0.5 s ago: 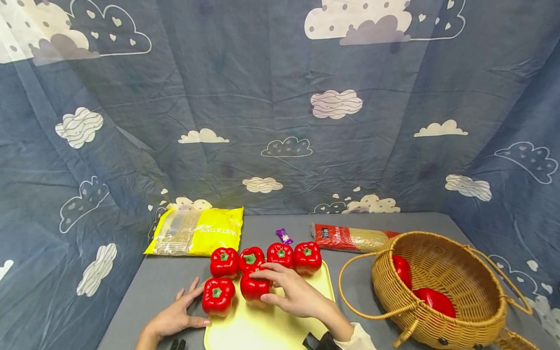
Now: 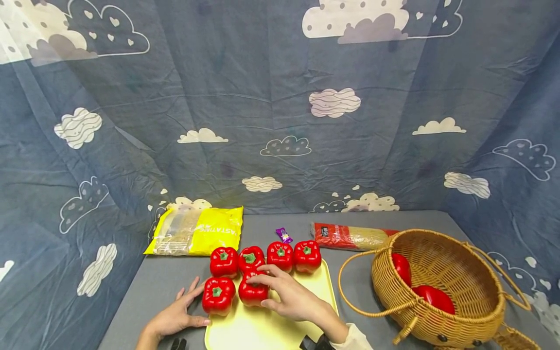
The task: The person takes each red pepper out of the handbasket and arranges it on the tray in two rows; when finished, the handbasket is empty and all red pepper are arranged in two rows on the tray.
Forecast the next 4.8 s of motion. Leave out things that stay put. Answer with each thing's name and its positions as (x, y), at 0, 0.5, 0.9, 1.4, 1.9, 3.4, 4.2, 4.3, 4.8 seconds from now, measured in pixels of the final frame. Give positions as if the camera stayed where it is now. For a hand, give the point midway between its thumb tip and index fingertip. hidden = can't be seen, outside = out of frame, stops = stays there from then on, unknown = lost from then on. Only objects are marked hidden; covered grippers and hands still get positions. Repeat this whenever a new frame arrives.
right hand: (262, 292) (258, 293) (259, 287) (262, 285) (274, 277) (349, 244) (406, 251) (408, 254) (406, 257)

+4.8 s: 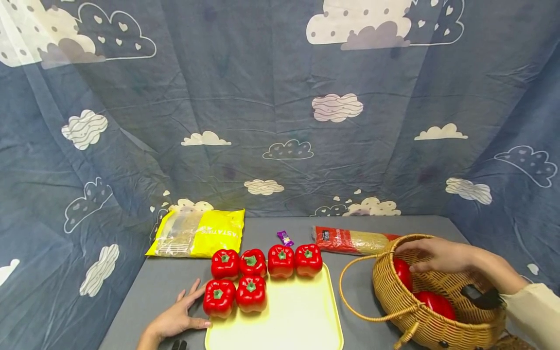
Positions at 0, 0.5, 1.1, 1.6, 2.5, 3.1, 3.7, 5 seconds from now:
red bell pepper: (401, 274) (402, 274) (403, 278) (406, 277) (414, 279) (423, 268) (425, 249) (399, 242)
right hand: (408, 262) (406, 264) (404, 265) (409, 262) (412, 275) (420, 264) (420, 244) (393, 242)

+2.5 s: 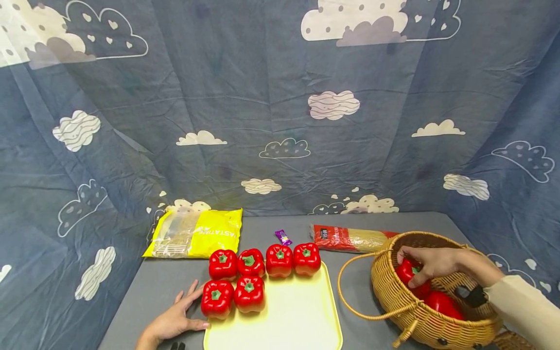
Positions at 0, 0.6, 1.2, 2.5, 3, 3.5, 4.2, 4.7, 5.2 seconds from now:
red bell pepper: (412, 276) (421, 266) (423, 247) (397, 241) (384, 250) (367, 258) (336, 266) (318, 278) (307, 281)
right hand: (410, 273) (418, 261) (418, 242) (391, 240) (377, 251) (361, 259) (331, 268) (314, 279) (304, 280)

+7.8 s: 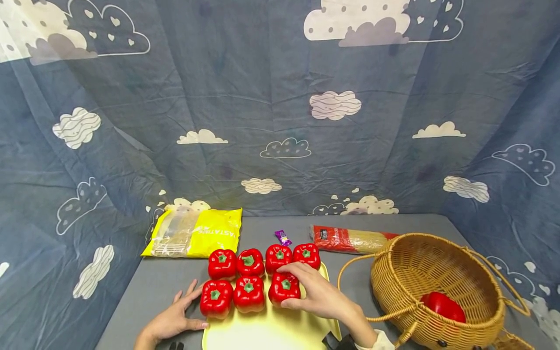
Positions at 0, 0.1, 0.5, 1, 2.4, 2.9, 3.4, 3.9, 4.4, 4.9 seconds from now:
right hand: (286, 286) (286, 286) (286, 287) (285, 287) (288, 288) (289, 287) (298, 286) (321, 285) (357, 275) (379, 272)

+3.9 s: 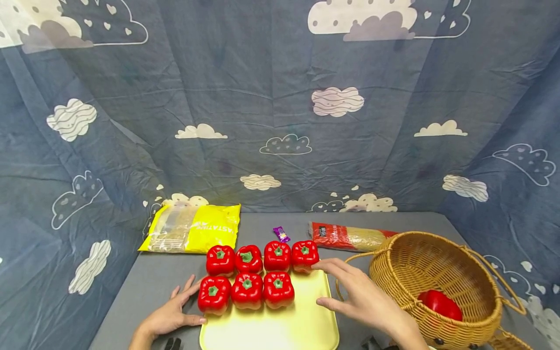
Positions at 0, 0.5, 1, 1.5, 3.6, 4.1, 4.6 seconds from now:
red bell pepper: (440, 306) (440, 306) (440, 306) (440, 306) (440, 306) (434, 302) (429, 298)
right hand: (320, 282) (356, 273) (379, 271) (401, 263) unknown

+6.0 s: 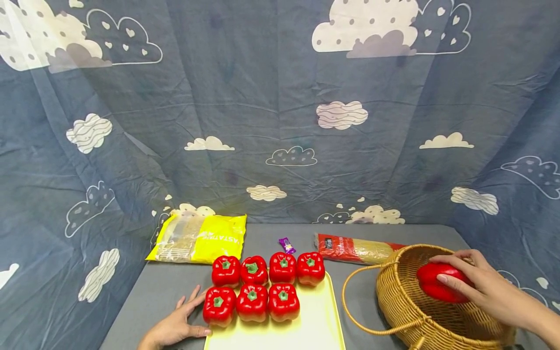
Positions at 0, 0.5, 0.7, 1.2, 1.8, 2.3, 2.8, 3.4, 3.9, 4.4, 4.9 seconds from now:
red bell pepper: (443, 282) (438, 278) (435, 275) (415, 271) (379, 274) (344, 283) (326, 292) (318, 290) (315, 292) (316, 294) (317, 297)
right hand: (440, 268) (433, 267) (428, 266) (407, 266) (373, 269) (339, 277) (325, 285) (313, 286) (309, 281) (309, 289) (311, 294)

